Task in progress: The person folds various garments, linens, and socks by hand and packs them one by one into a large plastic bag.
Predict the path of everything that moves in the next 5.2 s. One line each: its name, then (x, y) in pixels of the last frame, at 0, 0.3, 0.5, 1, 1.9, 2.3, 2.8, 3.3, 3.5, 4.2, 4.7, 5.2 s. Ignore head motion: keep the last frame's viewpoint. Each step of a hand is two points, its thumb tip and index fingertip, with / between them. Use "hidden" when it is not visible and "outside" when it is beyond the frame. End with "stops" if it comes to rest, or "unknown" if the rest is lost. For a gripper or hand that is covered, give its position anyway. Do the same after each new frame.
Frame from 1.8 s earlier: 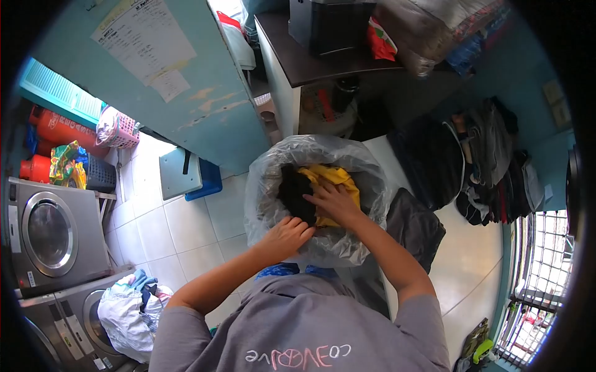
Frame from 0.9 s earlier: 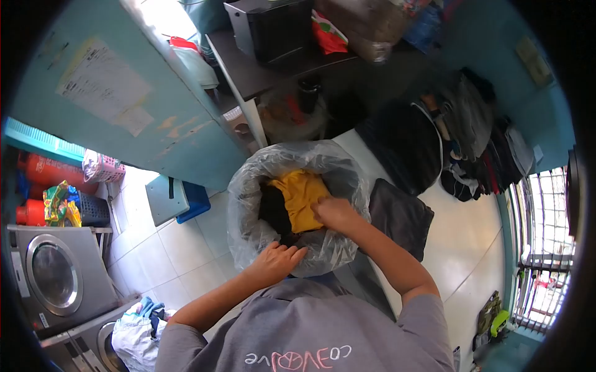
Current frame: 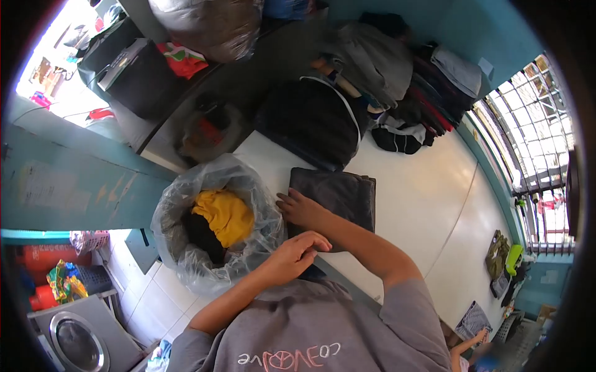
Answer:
dark gray shorts with gold emblem: (335, 205) (337, 208) (351, 216) (367, 225) (346, 228) (372, 236) (374, 233) (388, 235) (393, 236) (368, 230) (395, 232) (390, 239)
left hand: (314, 254)/(323, 252) (276, 229)/(281, 219) (271, 221)/(275, 210) (315, 200)/(337, 200) (316, 223)/(319, 222) (315, 224)/(309, 211) (375, 233)/(380, 212) (402, 256)/(408, 234) (391, 233)/(391, 212) (335, 218)/(313, 218) (388, 231)/(382, 221) (406, 248)/(396, 228)
right hand: (290, 217)/(283, 214) (301, 217)/(297, 214) (332, 225)/(322, 222) (417, 212)/(411, 188) (332, 233)/(342, 216) (428, 249)/(427, 230) (439, 246)/(438, 243) (452, 243)/(452, 228) (448, 237)/(457, 218) (377, 231)/(387, 212) (388, 225)/(390, 212) (402, 247)/(397, 241)

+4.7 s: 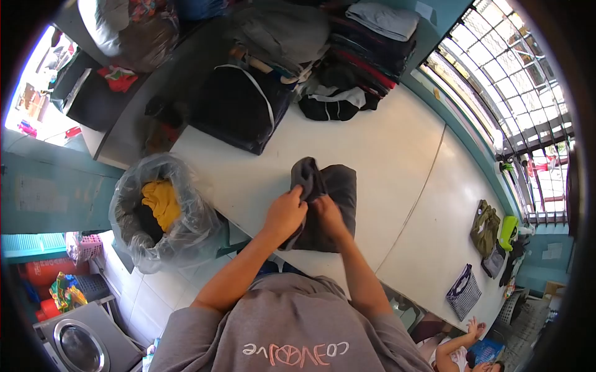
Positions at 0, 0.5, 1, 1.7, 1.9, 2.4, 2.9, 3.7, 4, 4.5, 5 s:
large clear plastic bag: (164, 212) (164, 212) (164, 212) (164, 212) (164, 212) (164, 212) (156, 215) (146, 224) (139, 216) (161, 214) (161, 216)
dark gray shorts with gold emblem: (322, 205) (324, 213) (306, 218) (284, 223) (206, 207) (135, 209) (130, 205) (147, 220) (113, 221) (138, 215) (145, 211)
left hand: (304, 202)/(298, 192) (342, 222)/(328, 201) (305, 258)/(310, 238) (250, 233)/(248, 226) (181, 223)/(178, 208) (130, 225)/(132, 216) (129, 225)/(110, 214) (180, 211)/(168, 188) (110, 233)/(97, 232) (123, 245)/(124, 248) (120, 250)/(119, 252)
right hand: (319, 198)/(321, 184) (340, 222)/(340, 217) (349, 197)/(346, 198) (322, 211)/(318, 210) (244, 197)/(253, 172) (140, 185)/(150, 177) (160, 168)/(169, 155) (147, 185)/(151, 178) (119, 189)/(111, 175) (153, 244)/(136, 235) (152, 246)/(141, 238)

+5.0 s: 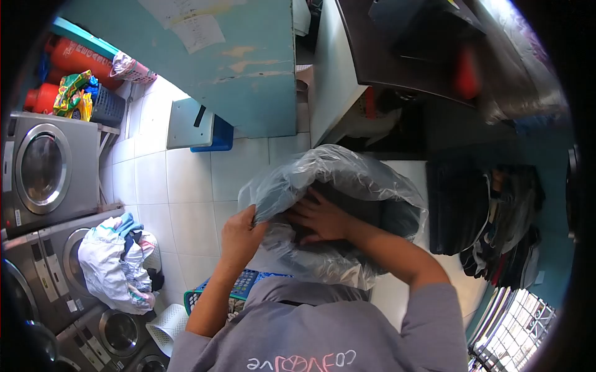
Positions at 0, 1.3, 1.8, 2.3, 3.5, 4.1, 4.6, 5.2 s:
large clear plastic bag: (333, 216) (343, 225) (341, 226) (345, 228) (335, 214) (320, 217) (311, 219) (310, 244)
dark gray shorts with gold emblem: (343, 214) (334, 239) stops
left hand: (263, 220)/(254, 217) (297, 188)/(276, 167) (251, 213)/(248, 215) (247, 215)/(256, 221) (228, 196)/(229, 181) (237, 193)/(242, 182) (244, 263)/(241, 260) (212, 195)/(211, 183)
right hand: (302, 241)/(288, 212) (413, 223)/(433, 206) (423, 221)/(421, 221) (423, 216)/(421, 219) (424, 203)/(414, 194) (399, 205)/(399, 199) (380, 264)/(381, 256) (396, 247)/(388, 238)

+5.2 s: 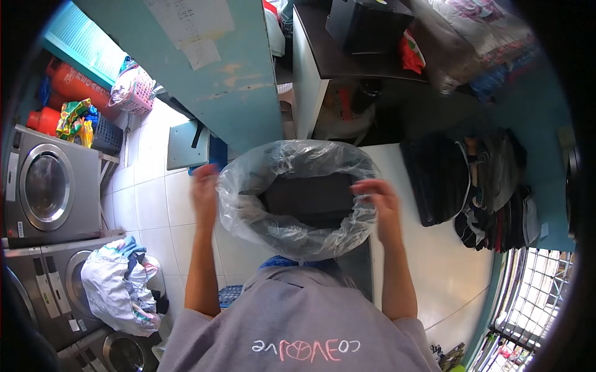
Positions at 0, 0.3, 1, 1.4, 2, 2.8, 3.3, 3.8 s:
large clear plastic bag: (298, 199) (302, 195) (308, 190) (303, 195) (302, 193) (305, 195) (305, 195) (312, 202)
left hand: (215, 177)/(214, 168) (308, 147)/(316, 135) (275, 245)/(278, 241) (284, 248)/(296, 242) (265, 175)/(259, 160) (319, 180)/(323, 165) (333, 218)/(346, 196) (339, 215)/(344, 186)
right hand: (372, 191)/(363, 183) (324, 241)/(324, 236) (353, 186)/(368, 163) (338, 150)/(333, 140) (330, 144)/(326, 137) (336, 202)/(334, 182) (372, 196)/(381, 187) (368, 202)/(384, 192)

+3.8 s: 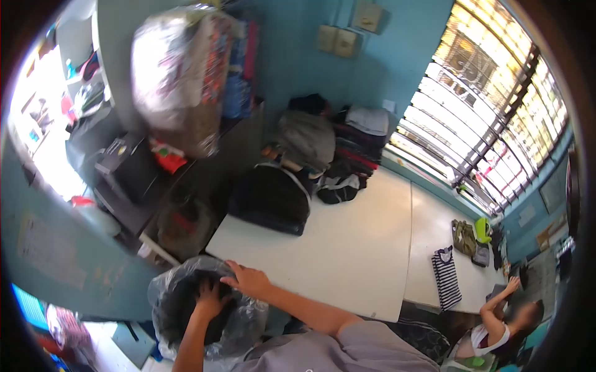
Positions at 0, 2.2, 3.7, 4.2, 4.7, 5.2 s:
large clear plastic bag: (207, 310) (166, 355) (199, 312) (200, 318) (208, 310) (214, 309)
black garment with white stripe: (270, 198) (202, 291) (200, 307) (204, 312) stops
left hand: (232, 299)/(218, 280) (152, 349)/(167, 321) (237, 305)/(207, 279) (225, 303)/(201, 282) (177, 342)/(172, 347) (177, 344)/(171, 347)
right hand: (225, 279)/(230, 261) (197, 268)/(189, 252) (210, 264)/(204, 252) (211, 268)/(200, 256) (216, 336)/(189, 336) (206, 328)/(183, 317)

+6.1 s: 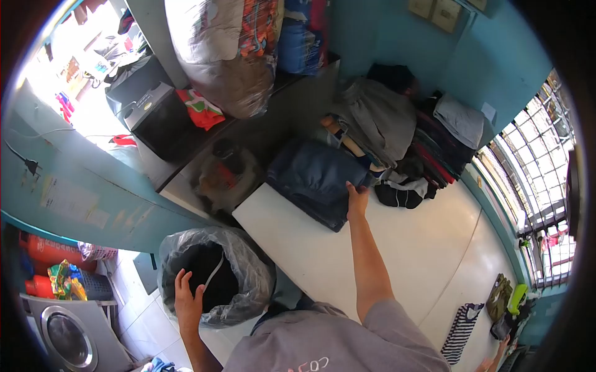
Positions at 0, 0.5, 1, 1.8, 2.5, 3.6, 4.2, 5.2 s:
large clear plastic bag: (217, 276) (210, 278) (204, 280) (198, 281) (201, 281) (209, 275) stops
blue-gray folded garment: (319, 177) (316, 179) (286, 170) (203, 279) (211, 275) (212, 274) (204, 273) (204, 273)
navy folded garment: hidden hidden (313, 190) (313, 190) (313, 190) (313, 190) (313, 190) (396, 256)
left hand: (200, 288)/(189, 274) (190, 300)/(179, 288) (178, 298)/(164, 289) (177, 307)/(158, 294) (243, 281)/(226, 248) (173, 295)/(164, 293) (235, 284)/(218, 255) (292, 232)/(298, 220)
right hand: (347, 181)/(356, 184) (342, 180)/(348, 186) (280, 162)/(292, 138) (220, 272)/(214, 249) (220, 239)/(214, 225) (211, 308)/(189, 288) (339, 224)/(346, 220) (431, 249)/(437, 241)

